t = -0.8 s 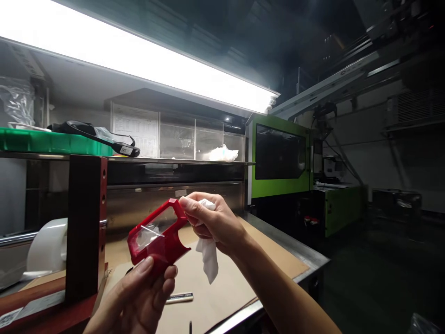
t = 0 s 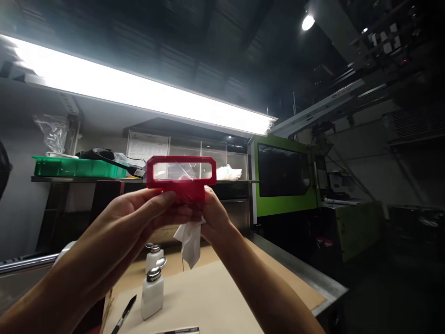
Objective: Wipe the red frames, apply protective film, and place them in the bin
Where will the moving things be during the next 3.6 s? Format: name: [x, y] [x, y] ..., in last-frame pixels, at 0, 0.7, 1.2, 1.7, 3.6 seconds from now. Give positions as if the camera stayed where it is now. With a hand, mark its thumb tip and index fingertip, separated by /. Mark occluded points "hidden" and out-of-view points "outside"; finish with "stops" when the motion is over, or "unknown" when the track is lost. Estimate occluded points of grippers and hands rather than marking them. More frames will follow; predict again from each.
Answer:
red plastic frame with window: [181, 181] [168, 154] [171, 160] [167, 167] [191, 236]
white wiping cloth: [189, 240] [183, 220] [187, 222] [190, 227] [224, 251]
clear protective film piece: [178, 172] [157, 142] [160, 150] [157, 157] [163, 231]
left hand: [182, 192]/[190, 184] [169, 164]/[182, 164] [168, 174]/[171, 154] [163, 179]/[170, 171] [162, 220]/[154, 220]
right hand: [184, 188]/[190, 197] [174, 171]/[183, 176] [173, 181]/[184, 184] [161, 188]/[185, 195] [203, 246]/[204, 254]

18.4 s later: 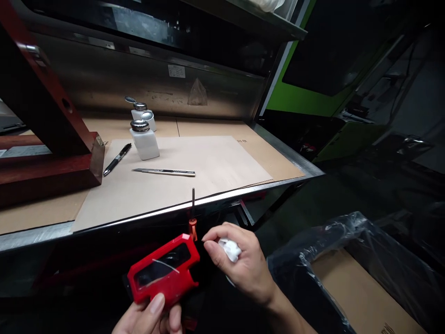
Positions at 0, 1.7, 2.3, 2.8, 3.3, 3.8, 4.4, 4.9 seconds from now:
white wiping cloth: [230, 249] [155, 231] hidden hidden hidden hidden hidden hidden

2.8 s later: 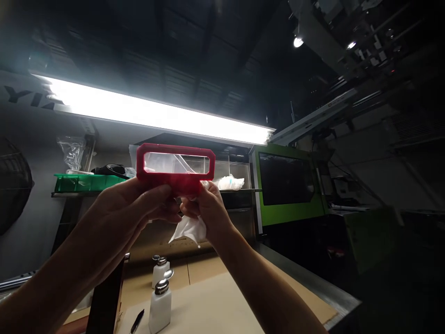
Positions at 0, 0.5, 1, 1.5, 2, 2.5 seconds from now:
red plastic frame with window: [175, 171] [180, 165] [173, 169] [173, 176] [164, 183] [170, 191]
white wiping cloth: [189, 229] [197, 223] [213, 214] [210, 218] [223, 235] [214, 242]
clear protective film piece: [165, 163] [170, 156] [169, 160] [172, 168] [165, 175] [169, 183]
left hand: [174, 187]/[179, 179] [181, 176]/[184, 178] [173, 176]/[171, 188] [176, 181]/[173, 195] [168, 190]/[165, 204] [172, 201]/[169, 213]
right hand: [195, 177]/[195, 198] [195, 171]/[198, 189] [226, 161]/[224, 174] [206, 204]/[184, 171] [209, 192]/[212, 165] [212, 177]/[193, 184]

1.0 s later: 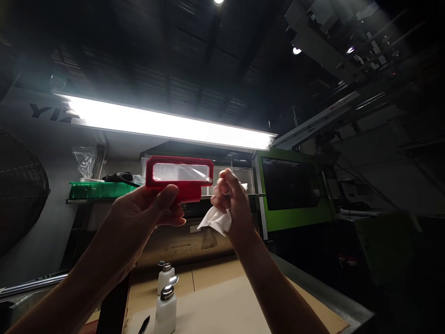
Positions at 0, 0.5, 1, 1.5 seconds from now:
red plastic frame with window: [179, 179] [179, 185] [172, 192] [177, 199]
white wiping cloth: [216, 220] [213, 224] [225, 240] [217, 246]
clear protective film piece: [177, 172] [179, 178] [173, 184] [176, 192]
left hand: [180, 186]/[178, 196] [183, 191]/[180, 203] [176, 198]/[173, 211] [179, 209]/[176, 218]
right hand: [227, 171]/[225, 183] [209, 210]/[189, 181] [212, 200]/[214, 174] [214, 186]/[197, 192]

